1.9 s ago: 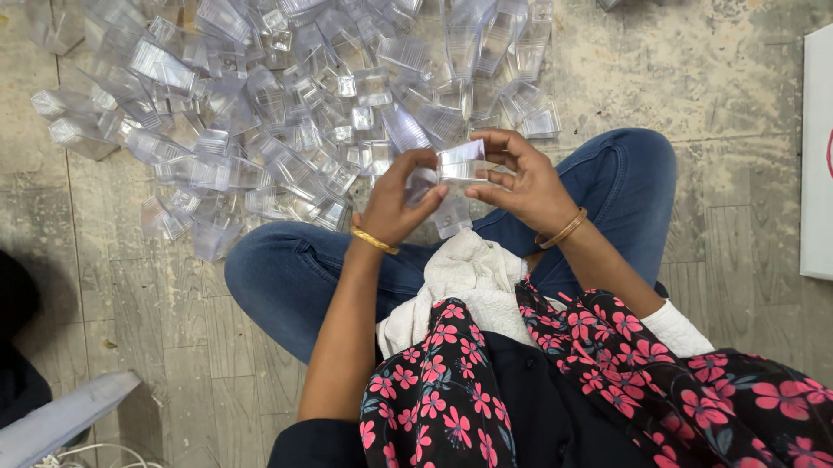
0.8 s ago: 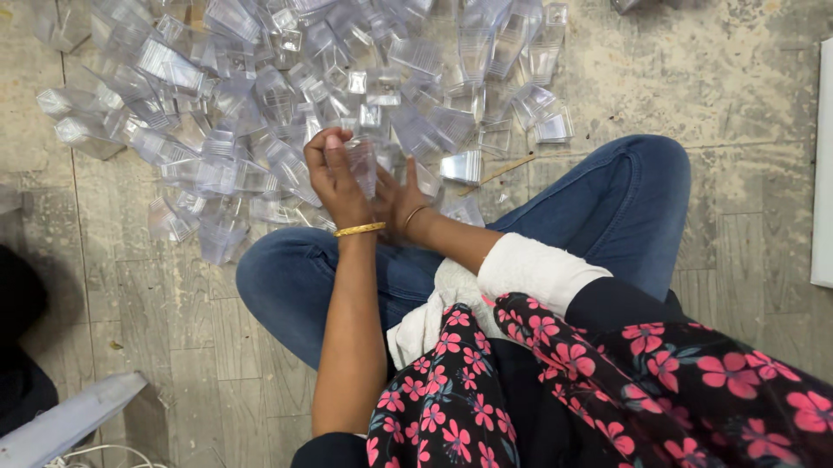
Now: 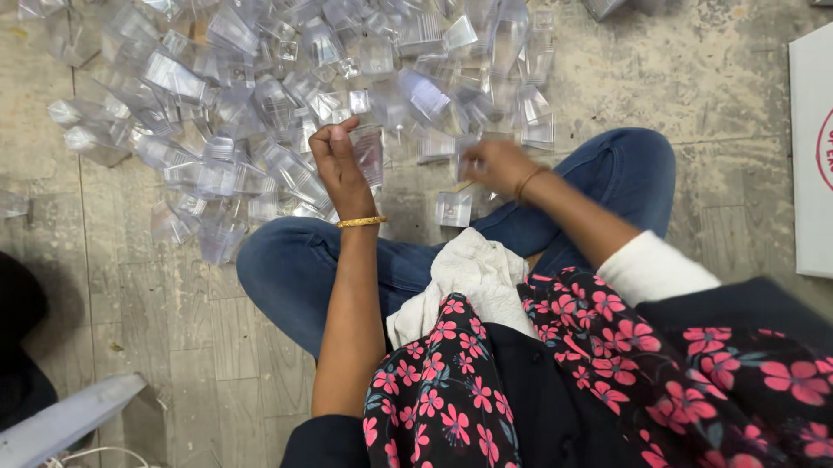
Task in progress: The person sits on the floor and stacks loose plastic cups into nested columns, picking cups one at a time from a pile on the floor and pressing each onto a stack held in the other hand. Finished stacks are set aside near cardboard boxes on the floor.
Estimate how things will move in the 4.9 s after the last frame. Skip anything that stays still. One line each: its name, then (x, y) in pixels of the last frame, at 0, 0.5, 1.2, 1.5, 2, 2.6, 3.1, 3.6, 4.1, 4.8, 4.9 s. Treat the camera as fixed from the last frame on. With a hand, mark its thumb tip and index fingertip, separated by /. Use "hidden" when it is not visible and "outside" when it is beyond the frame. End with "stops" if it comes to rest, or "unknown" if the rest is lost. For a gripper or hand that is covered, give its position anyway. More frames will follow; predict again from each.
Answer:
tall stack of clear plastic cups: (367, 156) (401, 116) (402, 92) (404, 97) (422, 126) (392, 100) (335, 94) (420, 118) (425, 135) (428, 105) (418, 99)
clear plastic cup marked 101: (453, 208) (429, 209) (432, 224) stops
short stack of clear plastic cups: hidden hidden (470, 104) (474, 117) (477, 107) (480, 93) (484, 83) (469, 100) (465, 110) hidden hidden
left hand: (337, 131)/(347, 128) (376, 67)/(372, 73) (387, 54)/(392, 71) (391, 59)/(395, 76) (423, 92)/(422, 104) (383, 66)/(392, 79) (306, 54)/(326, 64) (415, 88)/(416, 103) (426, 103)/(428, 117) (424, 70)/(441, 72) (409, 61)/(423, 67)
right hand: (466, 170)/(464, 155) (425, 200)/(414, 195) (476, 118)/(466, 103) (479, 104)/(480, 97) (488, 92)/(485, 83) (499, 78)/(495, 67) (503, 72)/(503, 63) (491, 86)/(486, 75) (486, 93)/(482, 84) (476, 155)/(470, 131) (478, 177)/(470, 153)

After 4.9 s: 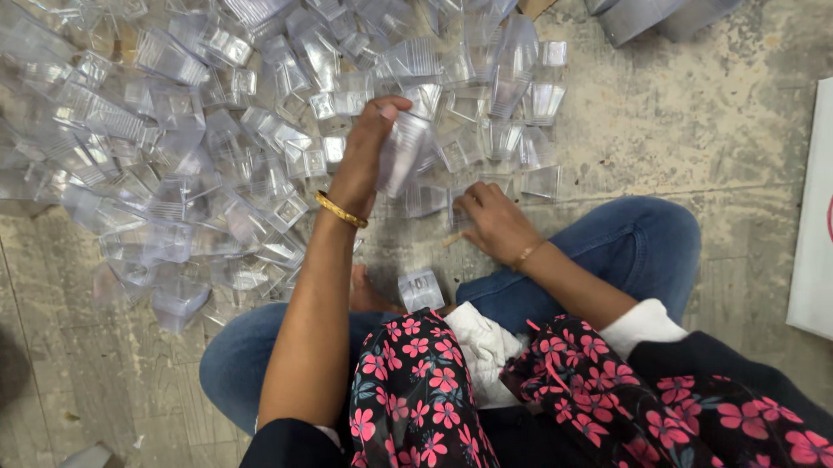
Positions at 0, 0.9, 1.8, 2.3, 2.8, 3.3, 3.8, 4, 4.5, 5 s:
tall stack of clear plastic cups: (404, 153) (442, 197) (436, 202) (450, 224) (429, 202) (429, 196) (432, 193) (434, 190) (424, 152) (425, 152)
clear plastic cup: hidden (466, 104) (466, 104) (466, 104) (466, 104) (466, 107) (458, 144) hidden hidden hidden
left hand: (393, 112)/(410, 111) (453, 167)/(454, 158) (453, 163)/(451, 144) (469, 185)/(471, 162) (441, 159)/(431, 153) (428, 144)/(443, 141) (418, 136)/(449, 133) (414, 133)/(450, 136) (377, 119)/(401, 89) (388, 119)/(402, 92)
right hand: (469, 221)/(461, 196) (522, 133)/(515, 131) (488, 177)/(482, 169) (480, 180)/(476, 177) (511, 136)/(512, 121) (480, 113)/(485, 103) (487, 152)/(475, 134) (494, 152)/(487, 112) (445, 223)/(427, 194) (451, 220)/(431, 193)

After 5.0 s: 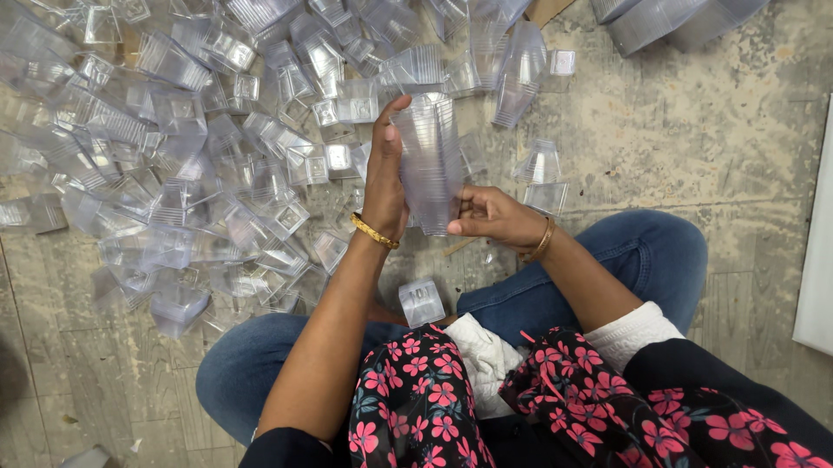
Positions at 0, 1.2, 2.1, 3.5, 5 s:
tall stack of clear plastic cups: (428, 161) (437, 177) (449, 255) (358, 238) (382, 232)
left hand: (391, 130)/(406, 101) (410, 136)/(393, 128) (456, 226)/(479, 192) (304, 200)/(360, 171) (329, 218)/(373, 168)
right hand: (453, 230)/(433, 201) (454, 219)/(457, 143) (519, 241)/(514, 231) (469, 167)/(459, 163) (399, 318)/(426, 243)

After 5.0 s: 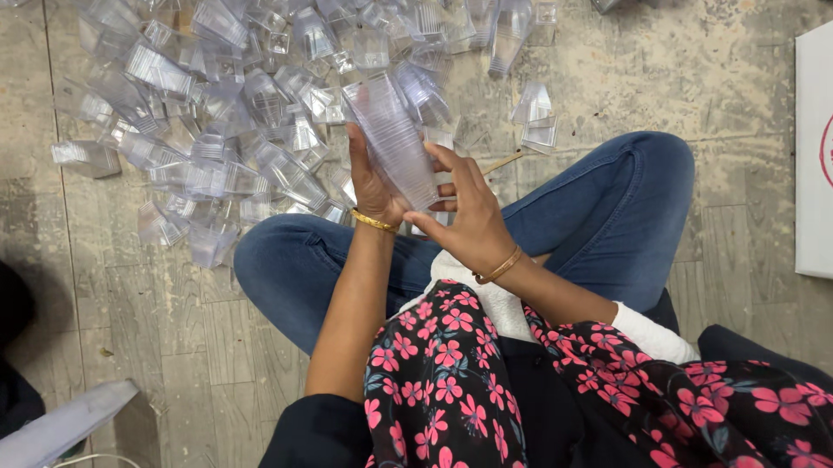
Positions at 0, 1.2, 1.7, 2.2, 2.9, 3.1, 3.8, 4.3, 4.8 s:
tall stack of clear plastic cups: (392, 143) (377, 133) (391, 136) (391, 137) (407, 129) (408, 129) (412, 131) (468, 171) (430, 137)
left hand: (347, 131)/(384, 99) (330, 129)/(372, 96) (343, 133)/(373, 91) (342, 134)/(382, 100) (401, 161)/(370, 90) (400, 159)/(367, 89) (414, 164)/(392, 91) (475, 214)/(434, 108) (442, 182)/(395, 94)
right hand: (407, 219)/(430, 143) (425, 219)/(433, 145) (415, 214)/(429, 137) (421, 214)/(431, 141) (438, 202)/(453, 128) (437, 202)/(452, 129) (506, 172)/(527, 112) (476, 119)/(496, 81) (497, 136)/(485, 121)

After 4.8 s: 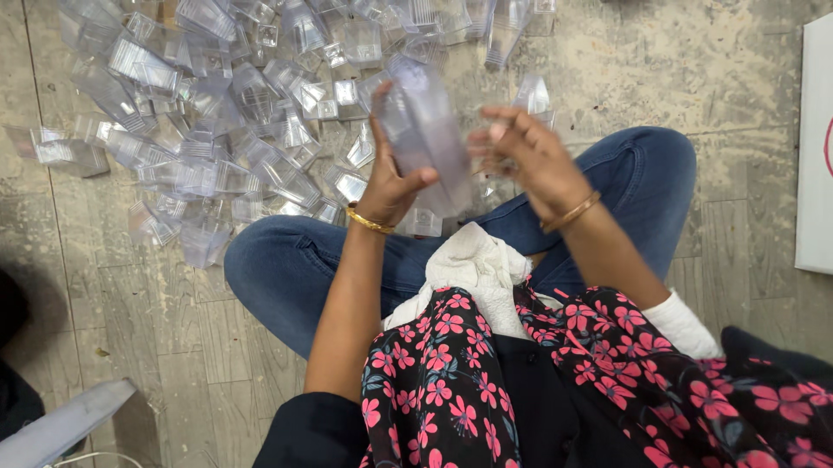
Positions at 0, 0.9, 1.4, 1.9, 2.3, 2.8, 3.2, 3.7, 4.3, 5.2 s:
tall stack of clear plastic cups: (424, 134) (382, 118) (394, 122) (394, 122) (396, 123) (399, 117) (392, 118) (386, 114) (398, 120) (396, 136)
left hand: (436, 181)/(388, 89) (379, 147)/(330, 84) (396, 150)/(345, 84) (390, 152)/(345, 87) (401, 157)/(348, 81) (408, 161)/(347, 79) (396, 155)/(338, 80) (391, 152)/(330, 77) (406, 150)/(355, 78) (349, 125)/(362, 85)
right hand: (493, 133)/(481, 116) (435, 233)/(427, 186) (420, 195)/(440, 114) (420, 199)/(440, 119) (427, 193)/(451, 122) (427, 191)/(454, 119) (426, 196)/(451, 124) (429, 200)/(454, 119) (489, 164)/(506, 120) (476, 186)/(482, 139)

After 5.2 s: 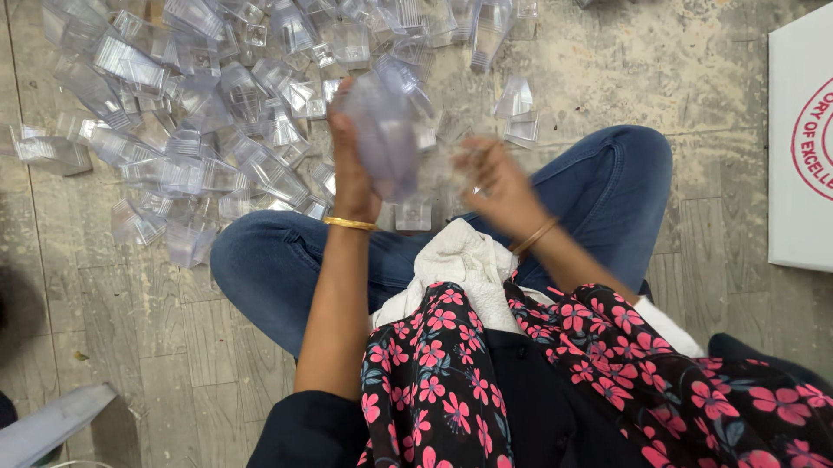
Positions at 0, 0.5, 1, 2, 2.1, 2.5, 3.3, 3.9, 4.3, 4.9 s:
tall stack of clear plastic cups: (384, 134) (364, 143) (414, 172) (423, 195) (426, 192) (425, 192) (429, 178) (420, 170) (444, 167) (595, 32)
clear plastic cup: (521, 129) (521, 129) (498, 127) (453, 123) (450, 132) hidden hidden hidden hidden hidden
left hand: (337, 122)/(350, 85) (314, 122)/(342, 97) (391, 131)/(415, 119) (418, 144)/(431, 134) (421, 146)/(432, 134) (425, 151)/(435, 147) (418, 144)/(419, 131) (388, 118)/(410, 118) (402, 122)/(420, 109) (426, 233)/(415, 194)
right hand: (463, 185)/(468, 138) (459, 144)/(456, 117) (465, 91)/(457, 86) (482, 135)/(475, 109) (481, 141)/(473, 118) (479, 156)/(473, 141) (473, 140)/(484, 108) (439, 194)/(454, 105) (461, 189)/(469, 110) (635, 8)/(575, 39)

